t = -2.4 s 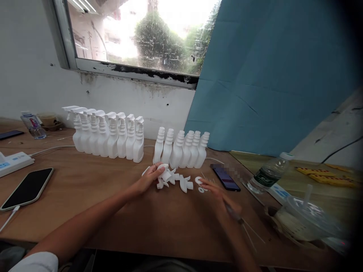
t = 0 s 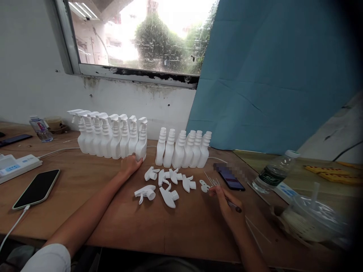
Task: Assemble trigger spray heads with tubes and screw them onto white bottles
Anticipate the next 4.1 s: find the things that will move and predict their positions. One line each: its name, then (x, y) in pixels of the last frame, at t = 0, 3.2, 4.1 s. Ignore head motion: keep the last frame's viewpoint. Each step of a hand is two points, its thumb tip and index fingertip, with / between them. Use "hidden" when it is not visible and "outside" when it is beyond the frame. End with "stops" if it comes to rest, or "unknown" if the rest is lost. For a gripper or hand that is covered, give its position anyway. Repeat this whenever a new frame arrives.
white plastic bottle: (141, 144) (146, 140) (153, 147)
white trigger spray head with tube: (143, 122) (282, 168) (234, 173)
left hand: (142, 157)/(136, 157) (148, 153)/(141, 147) (155, 160)/(151, 157)
right hand: (216, 187)/(211, 191) (257, 171)/(262, 178) (227, 177)/(226, 170)

